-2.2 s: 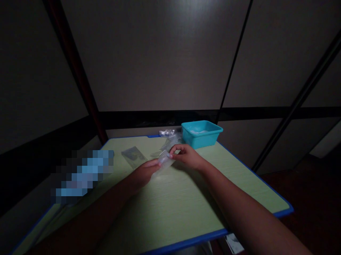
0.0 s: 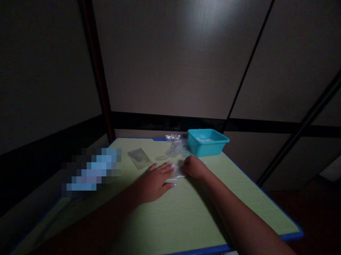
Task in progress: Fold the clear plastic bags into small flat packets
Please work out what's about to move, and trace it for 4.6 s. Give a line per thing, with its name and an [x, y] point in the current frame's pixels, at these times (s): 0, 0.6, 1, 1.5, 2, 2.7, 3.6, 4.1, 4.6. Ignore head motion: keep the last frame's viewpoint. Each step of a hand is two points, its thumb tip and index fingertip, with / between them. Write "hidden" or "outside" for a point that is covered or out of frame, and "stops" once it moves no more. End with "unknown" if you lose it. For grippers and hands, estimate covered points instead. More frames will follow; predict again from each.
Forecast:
left hand: [173, 186]/[178, 171] [169, 183]/[176, 176] [169, 183]/[179, 175] [169, 183]/[178, 178] [169, 184]/[178, 179] [170, 185]/[178, 179] [169, 182]/[174, 177] [170, 185]/[178, 177] [170, 186]/[178, 175]
right hand: [185, 169]/[185, 173] [186, 168]/[186, 171] [187, 166]/[187, 168] [187, 165]/[187, 167] [181, 160]/[184, 163] [177, 161]/[179, 163] [179, 161]/[181, 163] [181, 165]/[185, 168] [183, 167]/[184, 166]

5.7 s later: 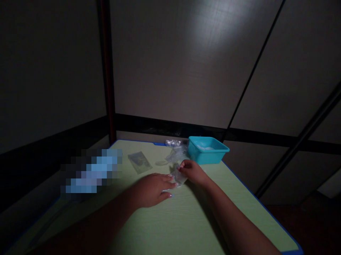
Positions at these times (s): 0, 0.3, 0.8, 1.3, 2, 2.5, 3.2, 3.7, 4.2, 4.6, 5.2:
small clear plastic bag: [178, 178] [175, 178] [178, 179] [177, 179] [177, 177] [173, 177] [172, 177] [169, 178] [170, 179] stops
left hand: [171, 196]/[179, 185] [171, 197]/[179, 186] [170, 197]/[179, 185] [171, 198]/[179, 187] [171, 198]/[178, 186] [172, 199]/[179, 186] [172, 201]/[178, 187] [172, 201]/[174, 192] [172, 203]/[175, 192] [172, 201]/[176, 190] [169, 172]/[167, 180]
right hand: [177, 168]/[182, 170] [175, 166]/[177, 176] [176, 170]/[180, 167] [177, 172]/[179, 167] [180, 166]/[185, 170] [177, 162]/[174, 172] [176, 171]/[173, 165] [174, 186]/[175, 166] [177, 189]/[173, 170] [174, 187]/[168, 170] [179, 185]/[172, 166]

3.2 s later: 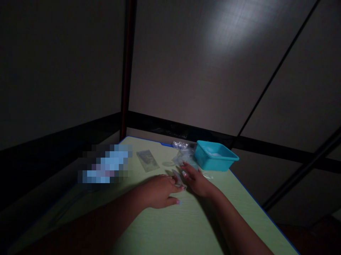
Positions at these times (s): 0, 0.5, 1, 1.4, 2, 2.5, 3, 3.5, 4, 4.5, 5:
small clear plastic bag: [180, 179] [177, 180] [177, 181] [179, 181] [179, 183] [176, 183] [176, 182] [175, 182] [175, 182] [175, 181] [174, 184]
left hand: [179, 204]/[185, 190] [179, 203]/[181, 195] [179, 205]/[182, 195] [180, 204]/[183, 193] [179, 174]/[175, 182] [177, 180]/[175, 175] [174, 189]/[175, 179] [171, 186]/[174, 178] [173, 183]/[178, 178] [170, 180]/[175, 181] [169, 185]/[175, 188]
right hand: [184, 174]/[180, 167] [182, 189]/[183, 169] [184, 192]/[180, 173] [181, 189]/[176, 171] [186, 188]/[179, 168] [186, 191]/[176, 170] [186, 191]/[176, 170] [183, 189]/[178, 168] [179, 189]/[175, 169] [180, 187]/[176, 168] [180, 187]/[176, 168]

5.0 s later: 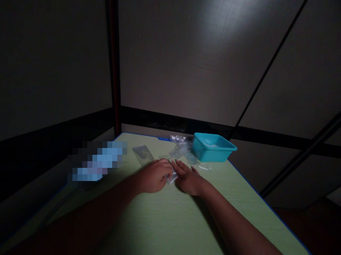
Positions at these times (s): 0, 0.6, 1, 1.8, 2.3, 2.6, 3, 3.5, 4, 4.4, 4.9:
left hand: [165, 178]/[172, 181] [173, 184]/[171, 177] [170, 180]/[169, 171] [176, 178]/[173, 169] [171, 179]/[167, 172] [171, 183]/[165, 171] [172, 180]/[167, 168] [170, 179]/[169, 170] [170, 184]/[168, 171] [174, 172]/[178, 167] [179, 195]/[186, 180]
right hand: [177, 180]/[173, 161] [177, 176]/[172, 163] [179, 178]/[173, 164] [173, 182]/[170, 163] [178, 177]/[170, 164] [177, 181]/[172, 164] [177, 181]/[174, 163] [180, 173]/[174, 163] [179, 185]/[173, 168] [189, 152]/[182, 153] [182, 159]/[177, 157]

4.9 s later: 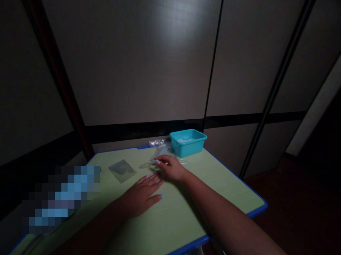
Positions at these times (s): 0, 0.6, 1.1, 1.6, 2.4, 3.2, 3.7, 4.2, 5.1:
small clear plastic bag: [156, 178] [152, 183] [151, 182] [153, 182] [153, 181] [154, 183] [155, 178] [151, 171] [150, 176]
left hand: [160, 197]/[165, 180] [147, 174]/[146, 173] [152, 188]/[146, 177] [149, 179]/[146, 174] [151, 188]/[151, 180] [153, 191]/[154, 177] [154, 186]/[159, 170] unknown
right hand: [157, 162]/[153, 161] [155, 177]/[150, 167] [153, 185]/[152, 168] [158, 170]/[155, 167] unknown

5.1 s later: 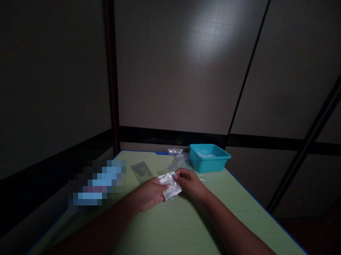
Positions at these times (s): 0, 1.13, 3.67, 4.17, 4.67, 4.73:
small clear plastic bag: [170, 185] [169, 186] [209, 155] [207, 155] stops
left hand: [172, 186]/[175, 180] [178, 197]/[180, 187] [161, 171]/[176, 189] [160, 169]/[176, 190] [178, 190]/[175, 197] [177, 191]/[175, 195]
right hand: [174, 176]/[176, 180] [174, 173]/[176, 181] [209, 149]/[208, 150] unknown

